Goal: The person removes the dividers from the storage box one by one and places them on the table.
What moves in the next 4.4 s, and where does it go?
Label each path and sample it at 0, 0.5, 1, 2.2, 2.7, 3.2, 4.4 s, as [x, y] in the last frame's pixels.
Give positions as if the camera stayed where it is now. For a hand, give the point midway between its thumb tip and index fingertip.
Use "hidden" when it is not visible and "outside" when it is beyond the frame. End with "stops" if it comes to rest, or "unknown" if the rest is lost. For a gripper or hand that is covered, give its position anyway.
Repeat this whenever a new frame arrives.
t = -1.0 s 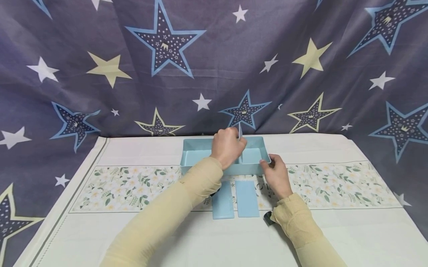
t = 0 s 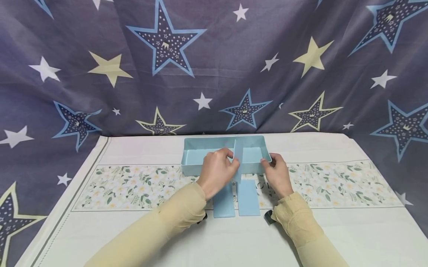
light blue plastic divider: [237, 159] [233, 175] [224, 186] [203, 199] [200, 198] stops
left hand: [229, 158] [225, 170] [214, 182] [192, 196] [189, 198] [186, 199] [184, 199]

